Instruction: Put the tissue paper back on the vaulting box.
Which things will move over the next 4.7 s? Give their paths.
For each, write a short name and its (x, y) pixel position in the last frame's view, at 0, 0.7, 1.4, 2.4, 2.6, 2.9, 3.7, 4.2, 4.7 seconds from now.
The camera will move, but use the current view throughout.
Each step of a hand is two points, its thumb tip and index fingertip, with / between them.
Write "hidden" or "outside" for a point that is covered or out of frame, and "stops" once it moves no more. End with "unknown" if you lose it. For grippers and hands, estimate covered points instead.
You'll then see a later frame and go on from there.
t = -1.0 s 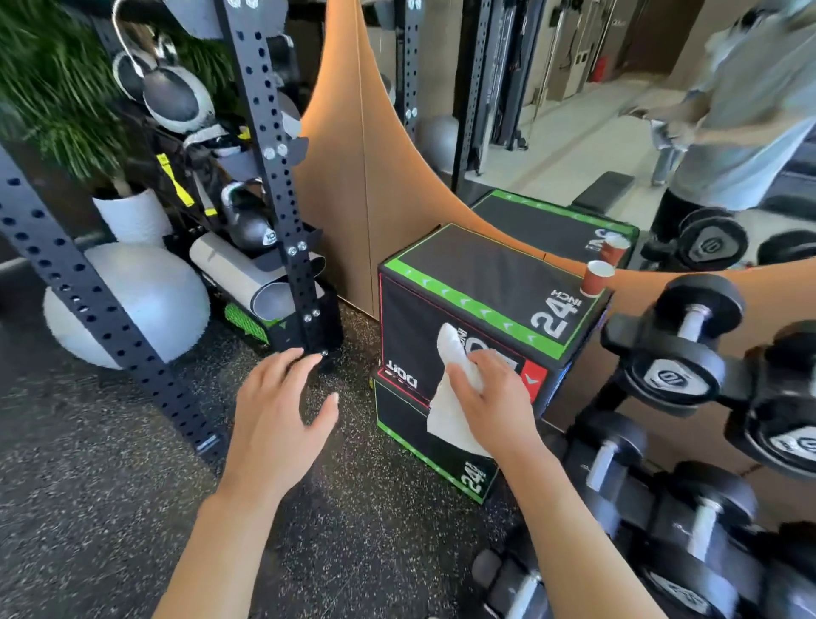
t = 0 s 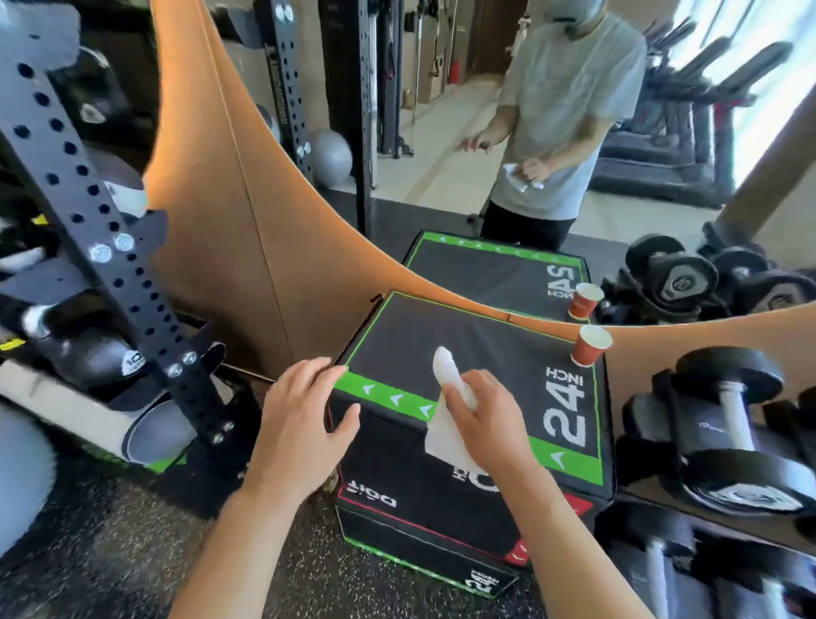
white tissue paper: (449, 411) (501, 394) (498, 407) (541, 403) (543, 407) (541, 406) (442, 352) (407, 320) (411, 312)
left hand: (351, 407)/(341, 371) (441, 358)/(441, 336) (475, 376)/(478, 365) (521, 411)/(536, 399) (527, 420)/(545, 405) (529, 410)/(544, 400) (434, 361)/(443, 351) (395, 329)/(406, 319) (398, 319)/(411, 310)
right hand: (450, 384)/(460, 403) (502, 372)/(508, 382) (515, 392)/(520, 395) (579, 398)/(574, 395) (583, 406)/(581, 395) (547, 420)/(554, 408) (448, 361)/(455, 347) (410, 330)/(417, 318) (411, 320)/(421, 308)

